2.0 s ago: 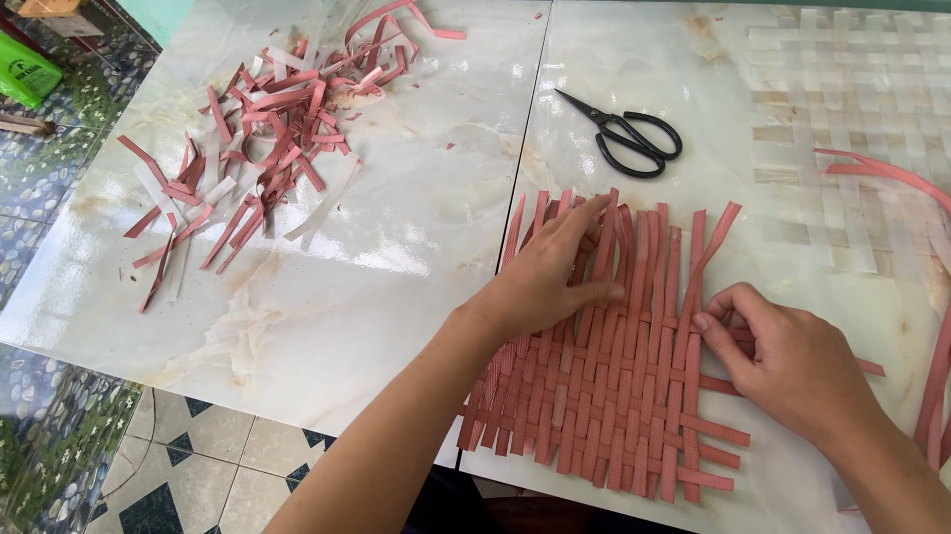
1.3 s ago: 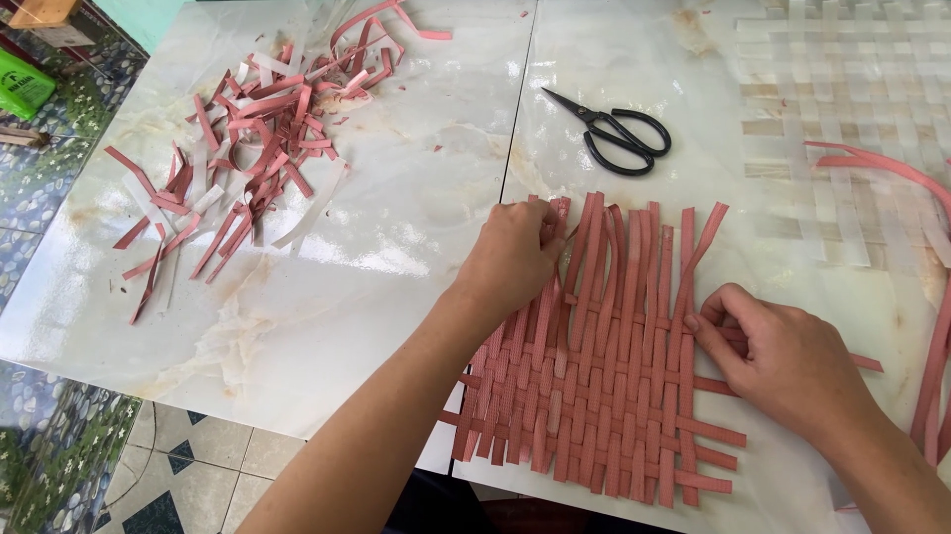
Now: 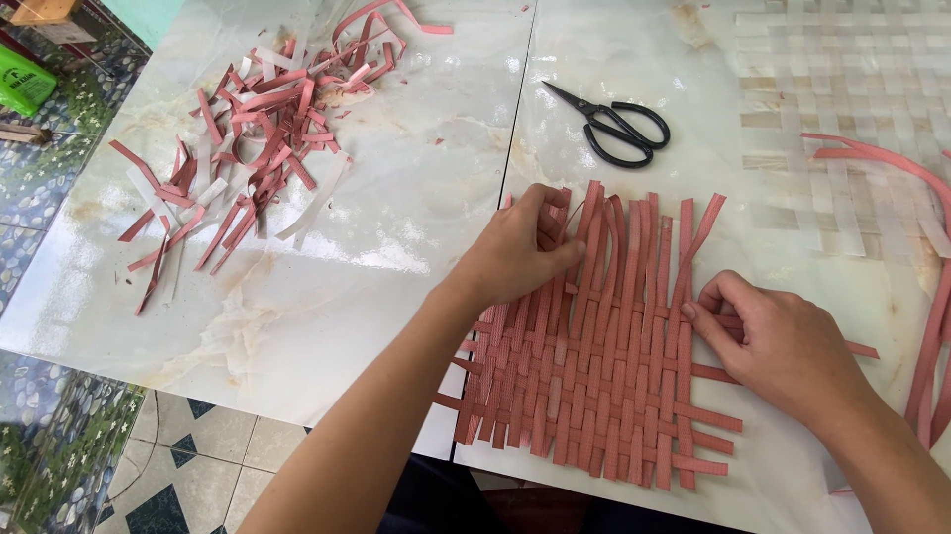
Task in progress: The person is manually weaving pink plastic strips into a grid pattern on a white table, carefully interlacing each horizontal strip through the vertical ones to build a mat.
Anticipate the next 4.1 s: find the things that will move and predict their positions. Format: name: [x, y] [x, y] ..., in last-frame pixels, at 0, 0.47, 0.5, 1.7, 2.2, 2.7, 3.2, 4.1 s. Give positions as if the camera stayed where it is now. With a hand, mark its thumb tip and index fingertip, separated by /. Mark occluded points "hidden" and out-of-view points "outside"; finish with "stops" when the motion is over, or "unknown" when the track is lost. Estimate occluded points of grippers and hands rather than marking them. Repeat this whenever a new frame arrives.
pink plastic weaving strip: [722, 320] [741, 323] [741, 324] [702, 309] [693, 307] [683, 308] stops
left hand: [577, 251]/[565, 215] [575, 290]/[575, 203] [575, 291]/[575, 204] [541, 283]/[581, 215] [538, 288]/[576, 207] [536, 299]/[574, 218] [550, 237]/[567, 173] [554, 242]/[577, 158]
right hand: [695, 316]/[713, 326] [707, 317]/[741, 342] [713, 319]/[749, 348] [710, 303]/[728, 334] [706, 305]/[723, 331] [698, 304]/[714, 334] [706, 308]/[722, 334] [710, 311]/[725, 333]

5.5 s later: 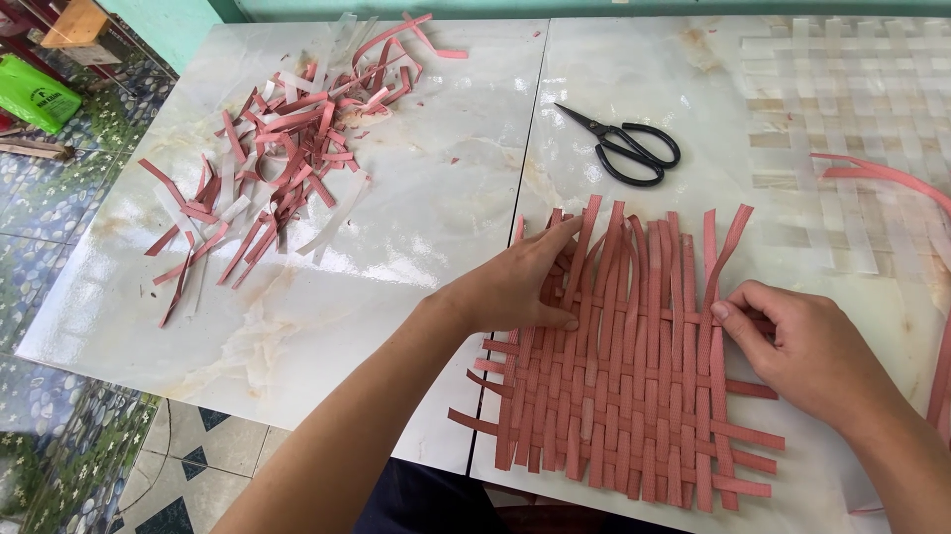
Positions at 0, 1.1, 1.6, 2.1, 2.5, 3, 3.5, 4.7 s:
pink plastic weaving strip: [684, 316] [682, 321] [680, 321] [679, 321] [676, 320] [675, 320] [671, 316] [651, 311]
left hand: [576, 328]/[588, 216] [553, 272]/[561, 183] [552, 272]/[539, 180] [551, 316]/[536, 218] [547, 315]/[547, 279] [548, 313]/[553, 276] [550, 315]/[552, 271] [521, 327]/[520, 280]
right hand: [721, 311]/[739, 343] [725, 320]/[744, 338] [725, 321]/[739, 339] [727, 321]/[743, 340] [727, 320]/[742, 339] [727, 320]/[741, 338] [745, 318]/[753, 332] [730, 315]/[734, 335]

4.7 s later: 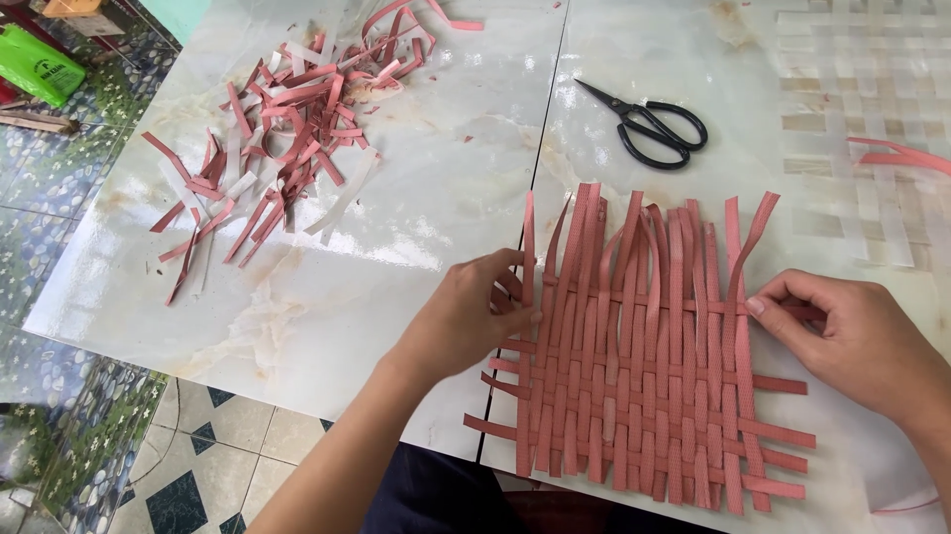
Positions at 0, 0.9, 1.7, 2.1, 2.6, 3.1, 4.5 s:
pink plastic weaving strip: [672, 303] [668, 304] [655, 328] [656, 326] [651, 327] [647, 319] [649, 335]
left hand: [535, 315]/[534, 267] [533, 341]/[537, 266] [534, 333]/[520, 312] [523, 386]/[529, 325] [524, 394]/[526, 336] [531, 395]/[529, 330] [602, 449]/[605, 330]
right hand: [755, 308]/[757, 329] [769, 311]/[767, 311] [753, 342]/[749, 335] [759, 428]/[749, 337] [748, 440]/[735, 370] [742, 427]/[740, 358] [705, 460]/[717, 323]

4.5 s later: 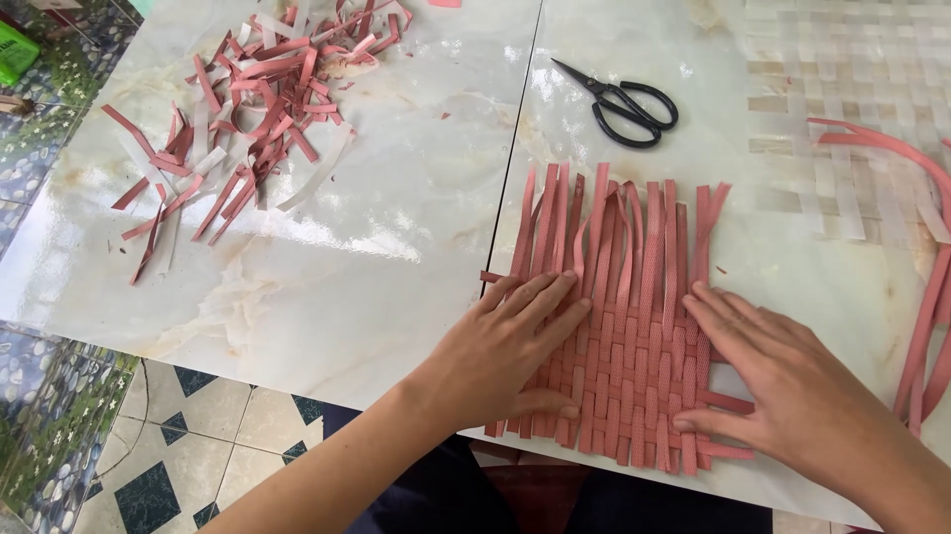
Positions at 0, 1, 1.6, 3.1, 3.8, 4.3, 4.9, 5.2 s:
pink plastic weaving strip: [624, 307] [619, 307] [622, 311] [631, 298] [628, 301] [636, 316] stops
pink woven mat: [606, 322] [606, 312] [610, 317] [614, 304] [610, 304] [616, 318] stops
left hand: [578, 417]/[582, 302] [582, 408]/[589, 292] [593, 407]/[592, 312] [532, 401]/[530, 305] [531, 401]/[539, 313] [531, 421]/[548, 336] [519, 468]/[549, 346] [519, 476]/[557, 379]
right hand: [676, 427]/[689, 296] [680, 422]/[718, 303] [689, 437]/[690, 294] [593, 391]/[632, 300] [585, 388]/[623, 304] [571, 407]/[628, 317] stops

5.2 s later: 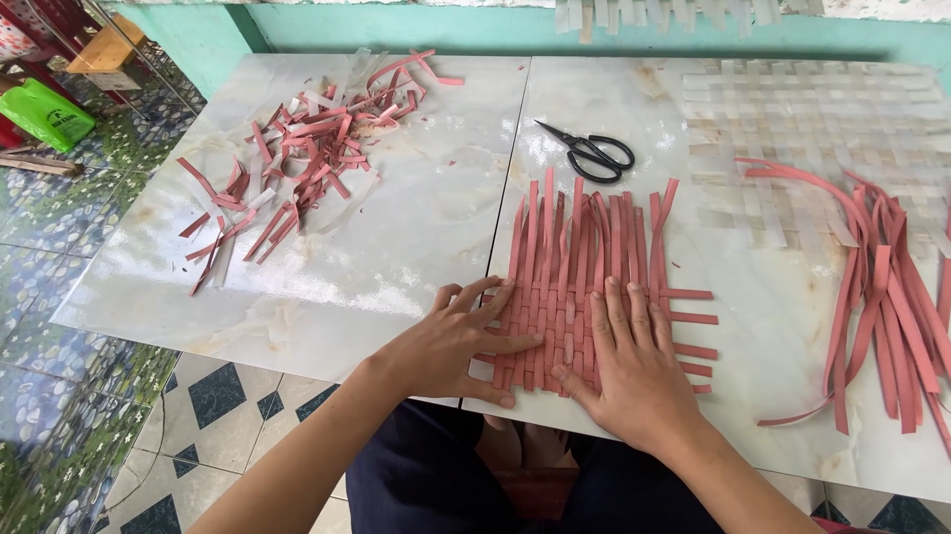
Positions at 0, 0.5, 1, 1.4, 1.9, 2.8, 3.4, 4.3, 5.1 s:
pink woven mat: [585, 292] [585, 292] [585, 292] [585, 292] [585, 292] [585, 292] [581, 303] [586, 299] [583, 311]
left hand: [514, 409]/[543, 341] [516, 399]/[543, 339] [515, 405]/[544, 343] [518, 401]/[544, 341] [530, 377]/[550, 325] [532, 384]/[528, 297] [486, 367]/[520, 305] [534, 363]/[519, 318] [522, 374]/[513, 340]
right hand: [556, 373]/[595, 293] [557, 372]/[595, 293] [558, 374]/[596, 295] [559, 374]/[599, 295] [559, 374]/[600, 293] [558, 377]/[598, 298] [618, 400]/[605, 317] [618, 398]/[604, 320] [663, 369]/[644, 312]

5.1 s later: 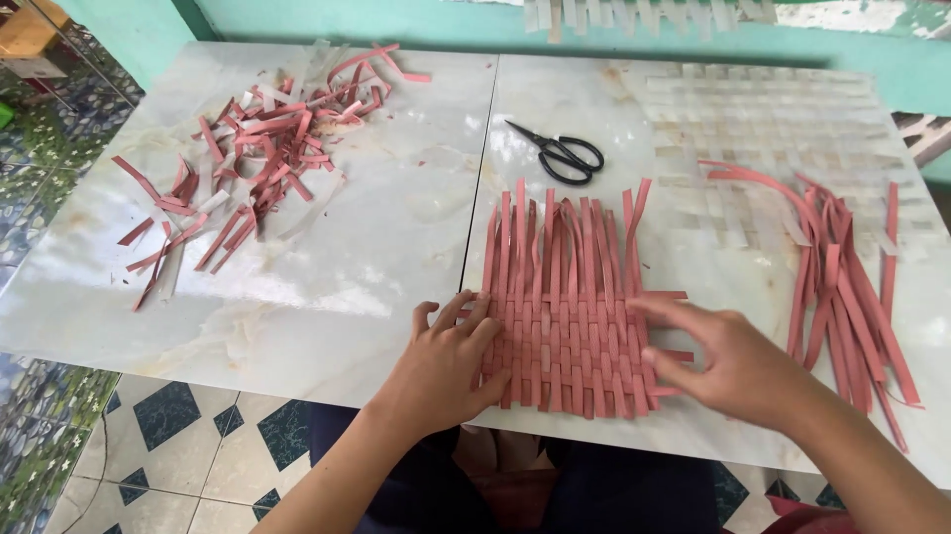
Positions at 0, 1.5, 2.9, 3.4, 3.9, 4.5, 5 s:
left hand: [504, 372]/[494, 339] [514, 373]/[530, 280] [513, 366]/[527, 275] [509, 367]/[529, 281] [511, 364]/[527, 278] [514, 364]/[528, 279] [494, 343]/[545, 265]
right hand: [642, 361]/[620, 306] [608, 395]/[617, 264] [620, 394]/[652, 266] [616, 356]/[609, 262] [623, 348]/[607, 262] [623, 345]/[606, 276] [624, 342]/[607, 264]

